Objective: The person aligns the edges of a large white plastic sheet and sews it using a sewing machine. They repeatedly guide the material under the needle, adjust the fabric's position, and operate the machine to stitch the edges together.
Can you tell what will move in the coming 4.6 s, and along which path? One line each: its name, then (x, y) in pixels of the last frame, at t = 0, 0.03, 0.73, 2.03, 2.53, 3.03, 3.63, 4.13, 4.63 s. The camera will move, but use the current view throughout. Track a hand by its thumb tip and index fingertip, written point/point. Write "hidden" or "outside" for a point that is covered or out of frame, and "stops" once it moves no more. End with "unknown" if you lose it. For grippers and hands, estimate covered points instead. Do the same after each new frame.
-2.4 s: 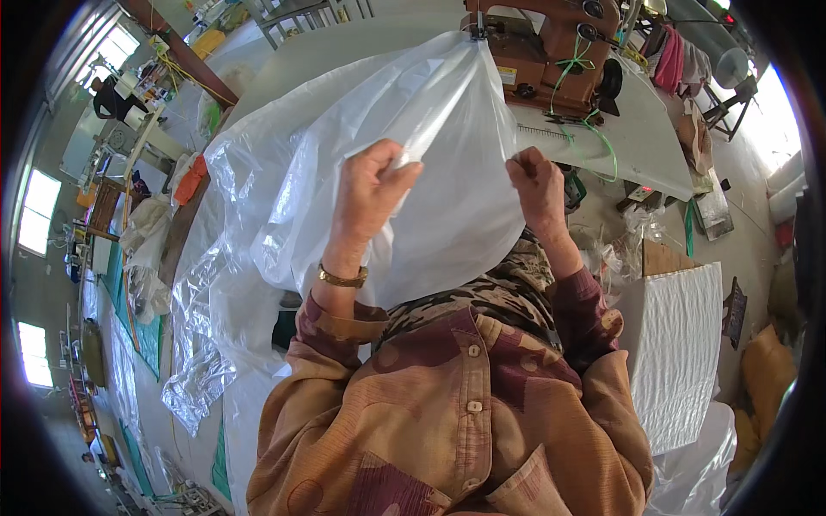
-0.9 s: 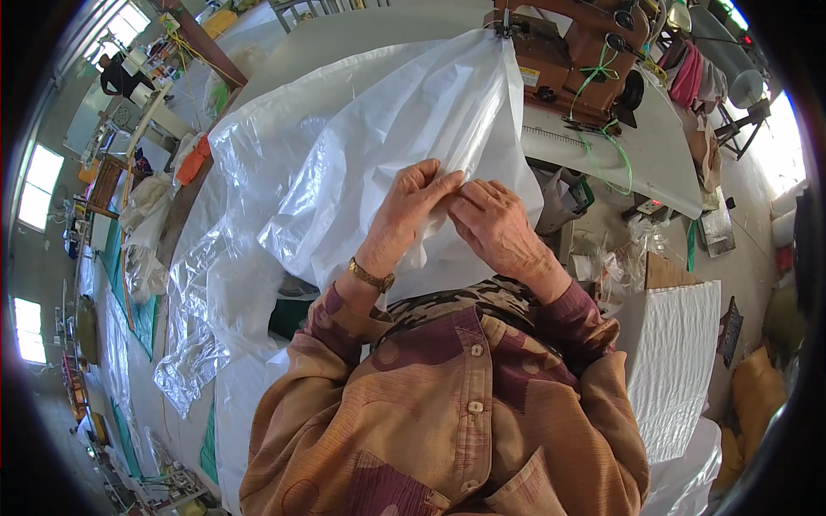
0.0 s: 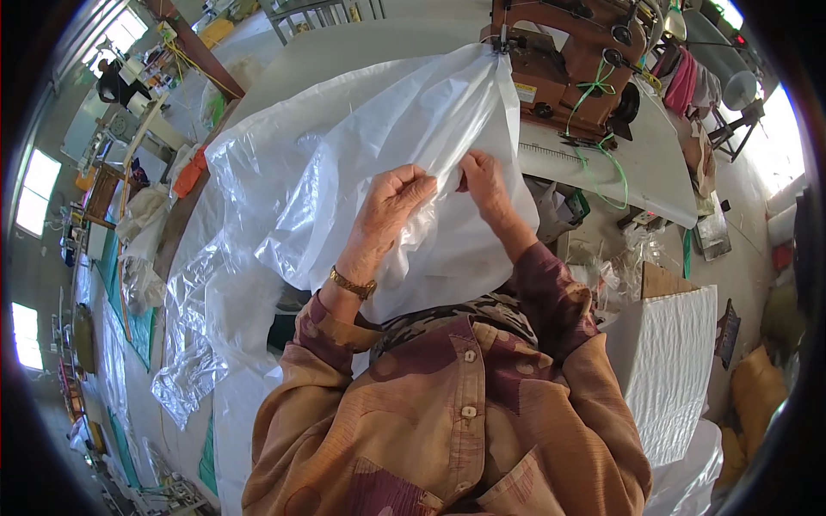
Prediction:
large white plastic sheet: (348, 174) (349, 175) (345, 183) (350, 178) (351, 170) (344, 164) (316, 105) (342, 176) (331, 192)
left hand: (432, 179)/(432, 191) (435, 182)/(436, 192) (456, 198)/(451, 183) (468, 168)/(458, 179) (483, 183)/(471, 189) (469, 178)/(459, 186) (443, 129)/(433, 127) (444, 196)/(436, 199) (444, 198)/(442, 185)
right hand: (456, 155)/(452, 168) (457, 157)/(454, 168) (495, 123)/(485, 100) (451, 233)/(449, 202) (492, 214)/(497, 212) (437, 247)/(446, 244) (318, 160)/(313, 143) (467, 182)/(469, 174) (463, 168)/(459, 160)

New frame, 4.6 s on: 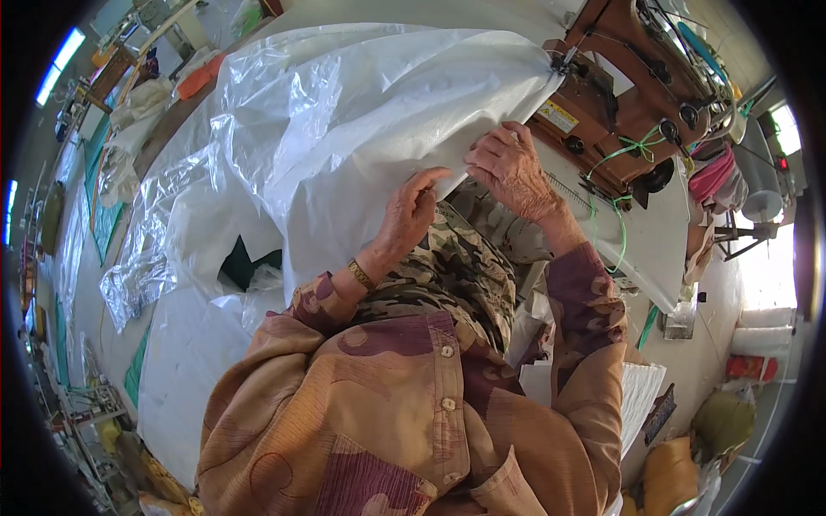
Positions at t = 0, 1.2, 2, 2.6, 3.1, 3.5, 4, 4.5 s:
large white plastic sheet: (329, 142) (356, 132) (354, 101) (333, 133) (304, 137) stops
left hand: (441, 193)/(443, 179) (467, 208)/(482, 194) (529, 111)/(533, 104) (513, 237)/(532, 211) (464, 304)/(477, 285) (466, 294)/(477, 274) (459, 290)/(470, 271) (459, 281)/(470, 263)
right hand: (472, 170)/(471, 161) (523, 117)/(528, 105) (536, 120)/(544, 91) (543, 115)/(549, 84) (551, 114)/(555, 81) (554, 112)/(557, 79) (546, 123)/(547, 119) (467, 208)/(466, 187)

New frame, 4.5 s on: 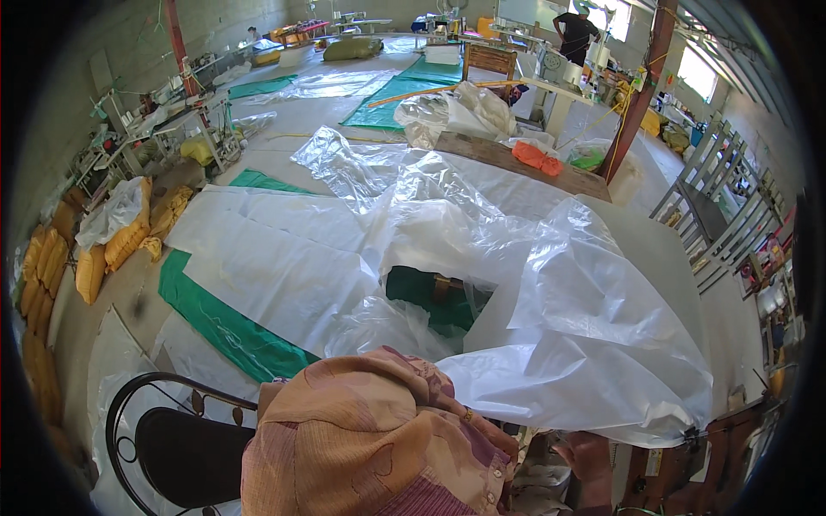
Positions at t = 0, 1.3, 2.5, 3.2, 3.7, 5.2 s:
large white plastic sheet: (542, 290) (542, 290) (560, 328) (577, 312) (571, 310) (565, 339)
left hand: (494, 474)/(510, 474) (488, 475)/(501, 475) (504, 476)/(519, 480) (580, 354)/(611, 356) (592, 339)/(618, 348) (552, 392)/(554, 388)
right hand: (555, 450)/(570, 440) (543, 448)/(554, 424) (544, 425)/(546, 420) (548, 393)/(549, 390) (538, 412)/(533, 405) (506, 446)/(496, 439)

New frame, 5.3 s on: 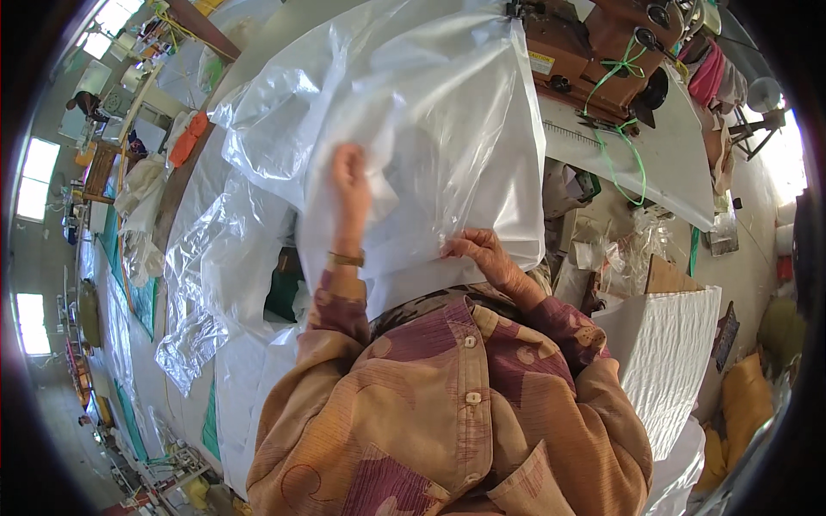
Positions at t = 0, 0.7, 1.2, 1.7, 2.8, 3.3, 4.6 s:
large white plastic sheet: (355, 142) (349, 142) (359, 154) (357, 152) (382, 125) (363, 130) (340, 147)
left hand: (357, 151)/(360, 151) (381, 167)/(370, 159) (401, 189)/(384, 186) (395, 177)/(386, 173) (445, 206)/(440, 212) (428, 201)/(422, 202) (460, 213)/(462, 205)
right hand: (452, 242)/(443, 252) (499, 108)/(488, 81) (457, 231)/(476, 225) (454, 191)/(452, 197) (441, 249)/(442, 238) (503, 98)/(501, 87) (483, 216)/(495, 217)

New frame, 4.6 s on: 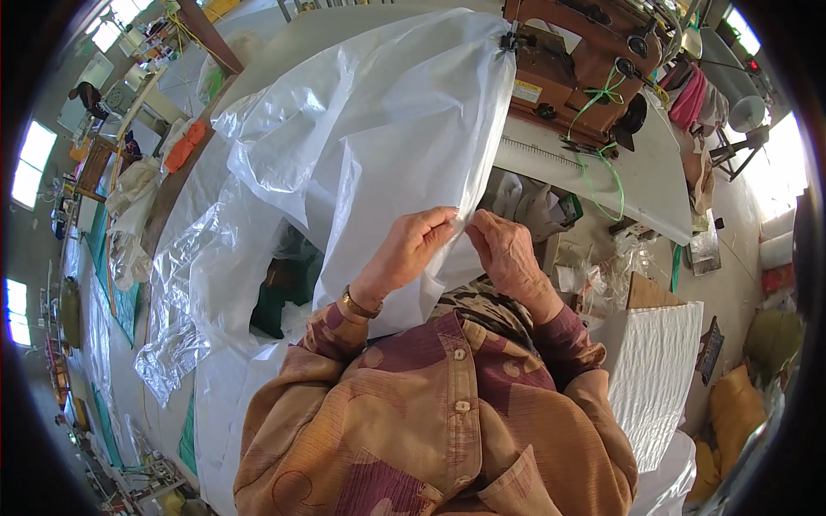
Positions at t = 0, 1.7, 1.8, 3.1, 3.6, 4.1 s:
large white plastic sheet: (342, 161) (343, 170) (347, 168) (327, 161) stops
left hand: (451, 226)/(453, 220) (449, 222)/(440, 222) (447, 221)/(437, 221) (422, 218)/(426, 200) (430, 203)/(427, 195) (422, 209)/(427, 190)
right hand: (472, 230)/(483, 231) (447, 266)/(443, 251) (453, 261)/(451, 248) (451, 176)/(451, 167) (459, 163)/(463, 150) (481, 120)/(487, 108)

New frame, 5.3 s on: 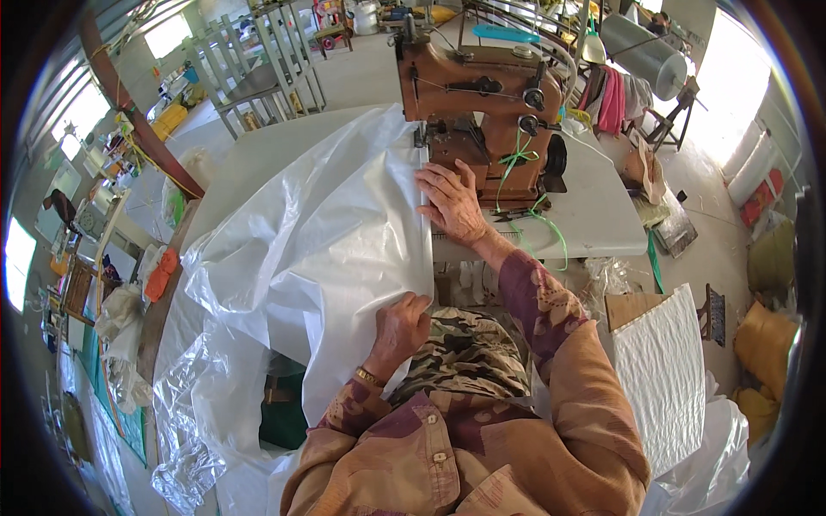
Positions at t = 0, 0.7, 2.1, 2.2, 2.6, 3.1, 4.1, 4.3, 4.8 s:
large white plastic sheet: (310, 245) (312, 230) (296, 270) (296, 270) (299, 262) (339, 281) (307, 272) (307, 275) (308, 282)
left hand: (421, 316)/(428, 300) (410, 209)/(412, 202) (340, 223)/(338, 213) (340, 224)/(338, 213) (340, 223)/(338, 213) (335, 226)/(334, 215) (356, 262)/(360, 231) (321, 268)/(322, 239) (295, 242)/(289, 239)
right hand: (418, 211)/(419, 184) (427, 204)/(414, 181) (362, 337)/(372, 340) (369, 330)/(380, 334) (379, 316)/(386, 327) (499, 310)/(487, 315) (381, 298)/(383, 298) (404, 251)/(400, 235) (408, 212)/(406, 203)

